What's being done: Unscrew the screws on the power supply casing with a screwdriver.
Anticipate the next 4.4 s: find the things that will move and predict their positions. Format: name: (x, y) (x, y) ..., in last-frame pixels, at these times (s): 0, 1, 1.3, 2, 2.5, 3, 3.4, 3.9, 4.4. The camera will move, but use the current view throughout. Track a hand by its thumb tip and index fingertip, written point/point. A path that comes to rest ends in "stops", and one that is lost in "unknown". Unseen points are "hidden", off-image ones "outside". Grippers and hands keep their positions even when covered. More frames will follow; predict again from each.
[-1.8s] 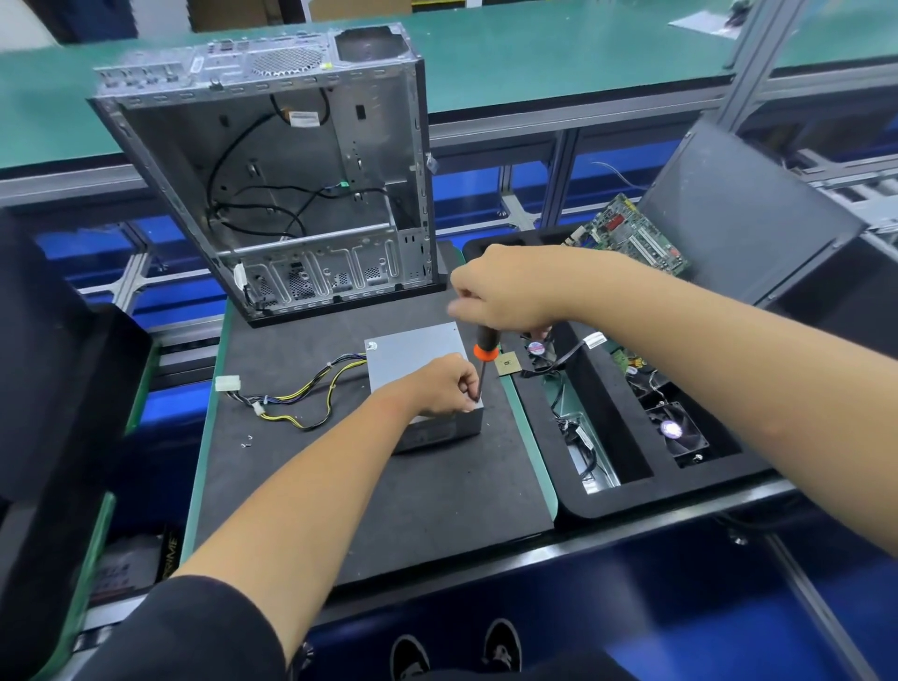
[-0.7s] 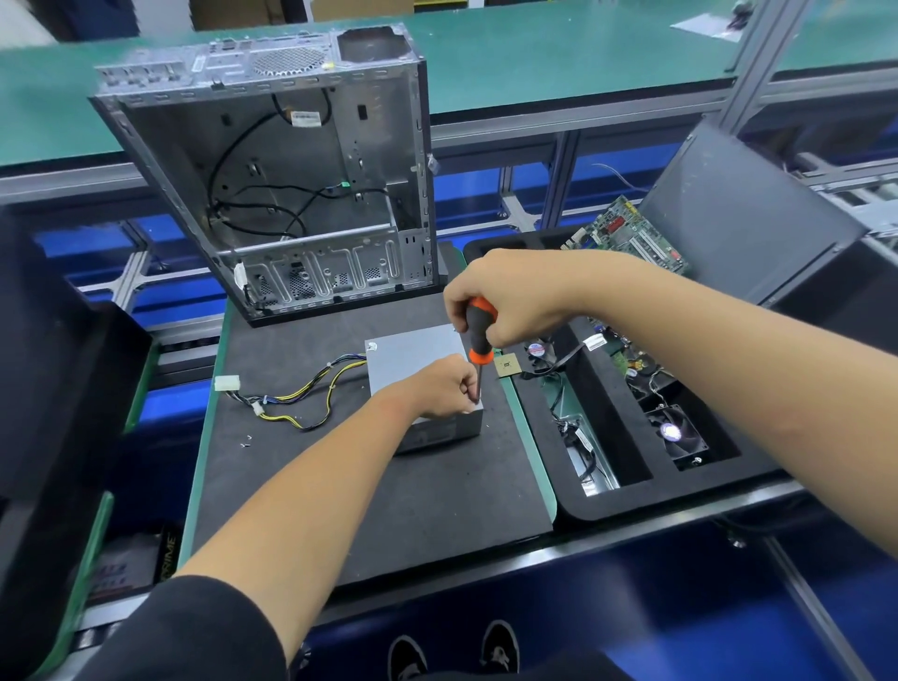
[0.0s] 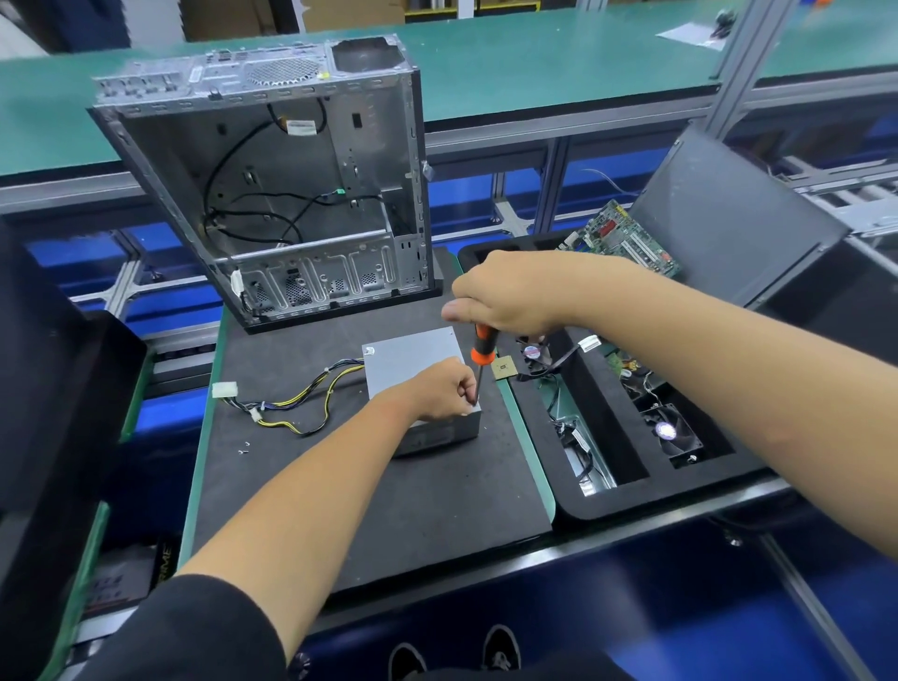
orange and black screwdriver: (484, 354) (478, 356) (483, 353) (492, 353) (493, 354) (492, 345) (376, 349) (268, 384) (265, 384)
small silver screw: (476, 407) (475, 405) (477, 405) (485, 404) (483, 404) (462, 389) (310, 378) (228, 453) (236, 450)
left hand: (465, 406)/(468, 400) (464, 407)/(467, 402) (464, 407)/(469, 400) (475, 408)/(479, 403) (461, 401)/(475, 402) (451, 389)/(453, 391) (313, 390)/(304, 384) (213, 464)/(221, 462) (226, 458)/(229, 454)
right hand: (441, 310)/(486, 316) (465, 317)/(465, 317) (451, 319)/(475, 312) (491, 328)/(483, 321) (487, 335)/(483, 320) (491, 330)/(494, 310) (392, 352)/(401, 343) (278, 389)/(292, 379) (276, 390)/(283, 381)

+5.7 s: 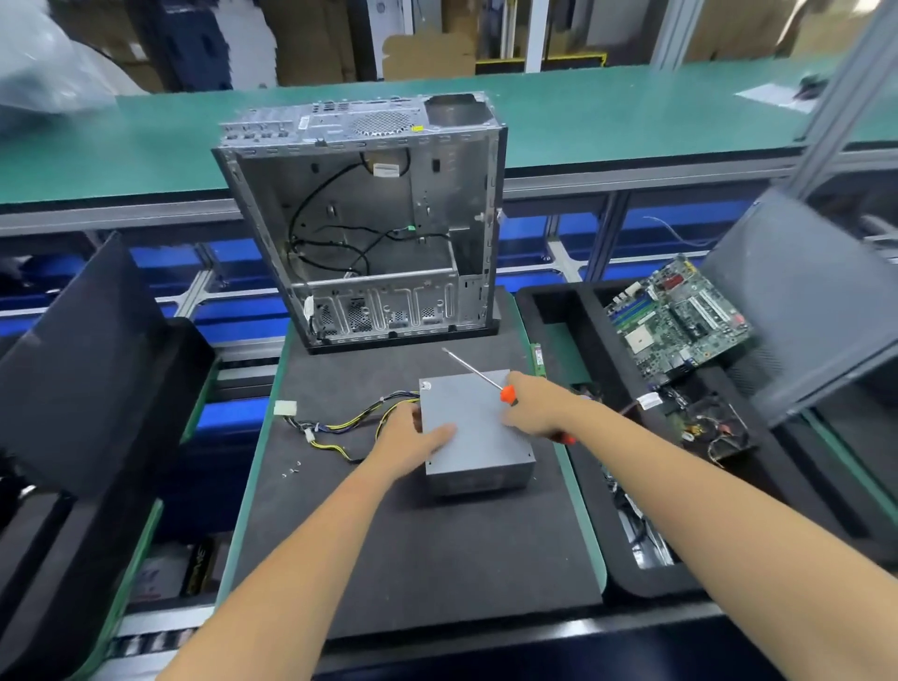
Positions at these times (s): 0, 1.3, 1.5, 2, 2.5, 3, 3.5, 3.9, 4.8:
orange and black screwdriver: (509, 395) (509, 403) (526, 422) (525, 421) (525, 414) (516, 381) (439, 306) (418, 314) (423, 324)
gray power supply with cables: (476, 433) (451, 435) (463, 434) (462, 435) (463, 430) (453, 412) (449, 403) stops
left hand: (455, 426)/(441, 414) (385, 434)/(393, 436) (393, 430)/(419, 422) (439, 496)/(431, 422) (437, 460)/(429, 437) (426, 385)/(397, 427) (397, 367)/(397, 358) (400, 368)/(387, 355) (396, 364)/(403, 360)
right hand: (511, 410)/(508, 399) (490, 433)/(509, 425) (491, 443)/(508, 446) (490, 448)/(499, 443) (487, 403)/(501, 418) (478, 377)/(481, 390) (452, 323)/(444, 298) (415, 314)/(412, 310) (422, 319)/(429, 315)

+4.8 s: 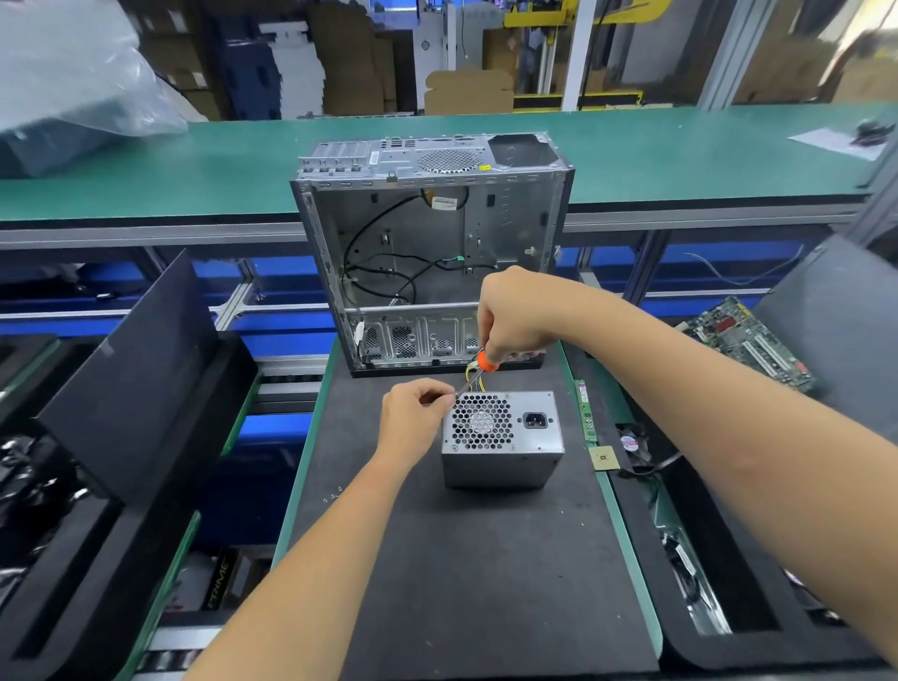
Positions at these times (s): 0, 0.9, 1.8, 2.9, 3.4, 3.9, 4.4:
orange and black screwdriver: (487, 359) (465, 345) (454, 342) (459, 342) (458, 345) (461, 343) (464, 341)
right hand: (487, 355)/(493, 351) (451, 303)/(473, 315) (436, 318)/(436, 315) (434, 285)/(465, 297) (433, 297)/(453, 307) (446, 306)/(447, 297) (470, 312)/(450, 306)

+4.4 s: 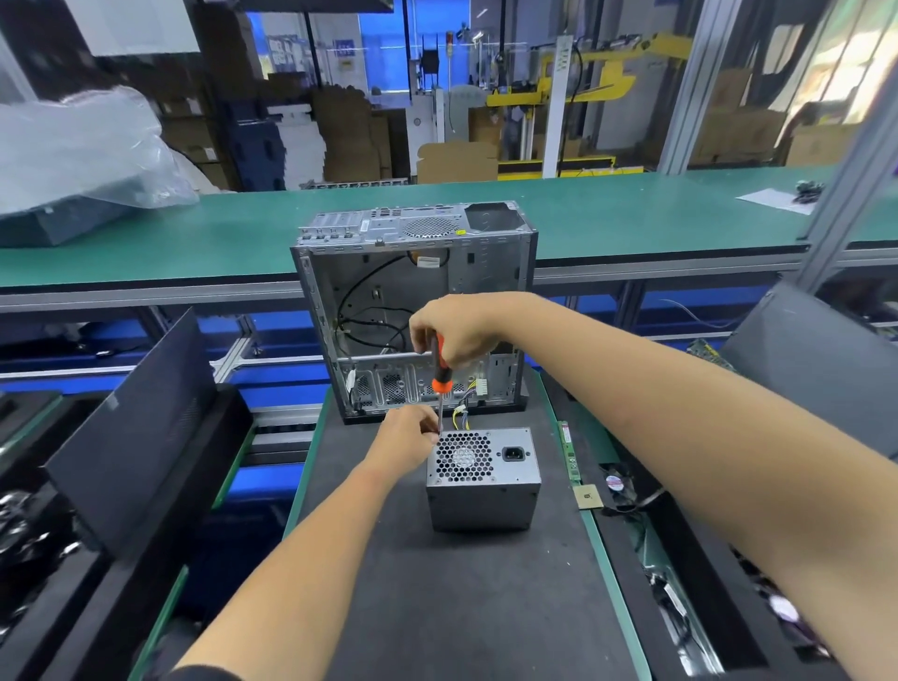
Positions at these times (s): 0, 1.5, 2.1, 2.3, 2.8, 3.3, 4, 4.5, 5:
orange and black screwdriver: (442, 383) (454, 381) (467, 399) (438, 383) (347, 459) (333, 501) (350, 425) (493, 379) (496, 381)
small silver screw: (441, 434) (440, 414) (414, 421) (397, 439) (355, 484) (314, 527) hidden hidden hidden
left hand: (432, 435)/(439, 437) (435, 431)/(436, 428) (404, 418)/(399, 433) (364, 444)/(373, 440) (306, 515)/(316, 513) (296, 531)/(312, 528) (332, 438)/(328, 422) (485, 421)/(491, 425) (480, 427)/(485, 426)
right hand: (446, 357)/(429, 352) (448, 357)/(453, 347) (470, 391)/(482, 382) (439, 381)/(451, 373) (356, 472)/(370, 474) (341, 514)/(351, 512) (361, 434)/(376, 430) (479, 350)/(494, 340) (484, 353)/(499, 341)

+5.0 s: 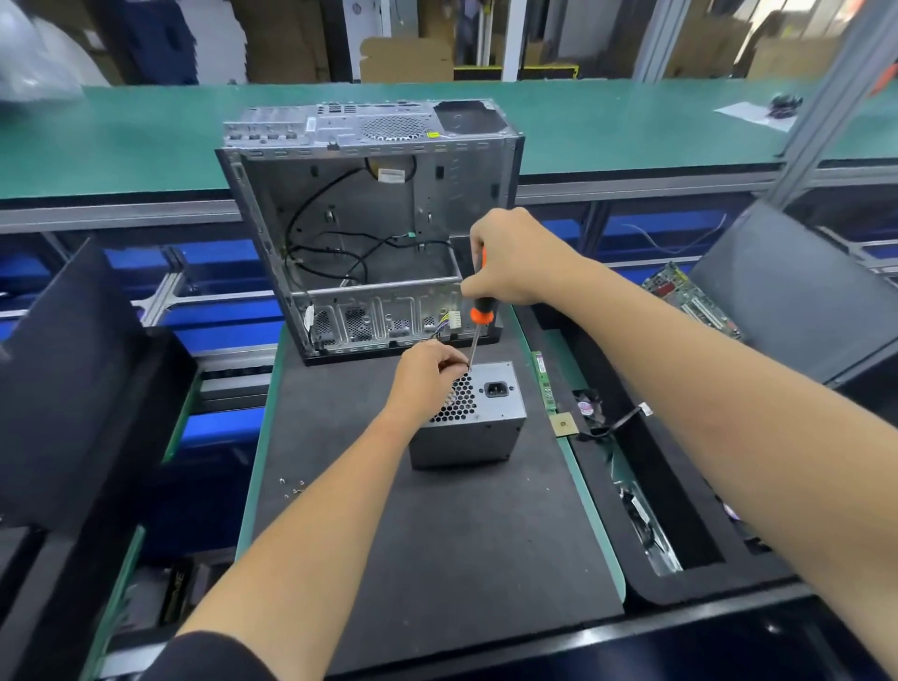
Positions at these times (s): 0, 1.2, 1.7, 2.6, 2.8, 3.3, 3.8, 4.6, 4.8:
orange and black screwdriver: (483, 313) (469, 324) (483, 318) (476, 316) (473, 314) (479, 312) (484, 314) (484, 276) (469, 283)
right hand: (469, 282)/(485, 268) (454, 287)/(456, 284) (465, 262)/(495, 276) (459, 263)/(475, 272) (478, 274)/(458, 287) (458, 287)/(468, 277) (464, 258)/(488, 270) (483, 233)/(503, 236) (473, 256)/(495, 263)

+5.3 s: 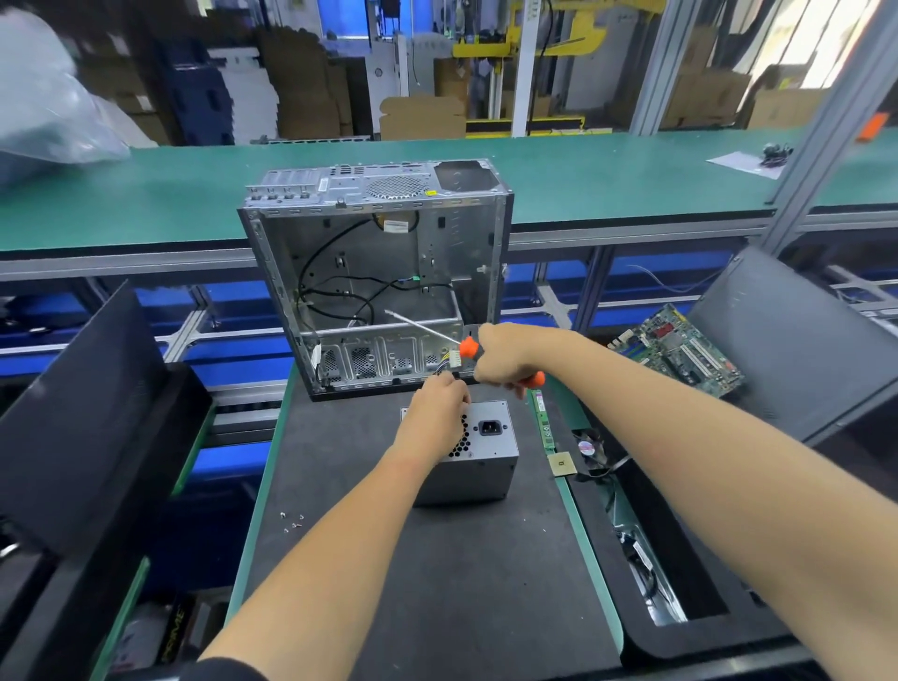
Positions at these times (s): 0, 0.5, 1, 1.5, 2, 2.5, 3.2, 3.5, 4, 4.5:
orange and black screwdriver: (470, 348) (460, 361) (388, 389) (404, 382) (402, 386) (397, 382) (410, 393) (407, 399) (412, 399) (410, 411)
small silver screw: (466, 403) (405, 441) (345, 479) (286, 515) (285, 512) hidden hidden hidden hidden hidden
left hand: (455, 398)/(462, 402) (445, 387)/(445, 394) (275, 477)/(283, 482) (264, 523)/(283, 517) (271, 520)/(281, 513) (295, 433)/(287, 411) (412, 443)/(414, 451) (411, 449)/(417, 452) stops
right hand: (493, 370)/(495, 368) (486, 377)/(491, 372) (417, 400)/(420, 400) (425, 395)/(428, 385) (423, 398)/(426, 389) (422, 393)/(430, 385) (397, 360)/(407, 356) (390, 367)/(404, 359) (398, 366)/(410, 363) (375, 368)/(426, 368)

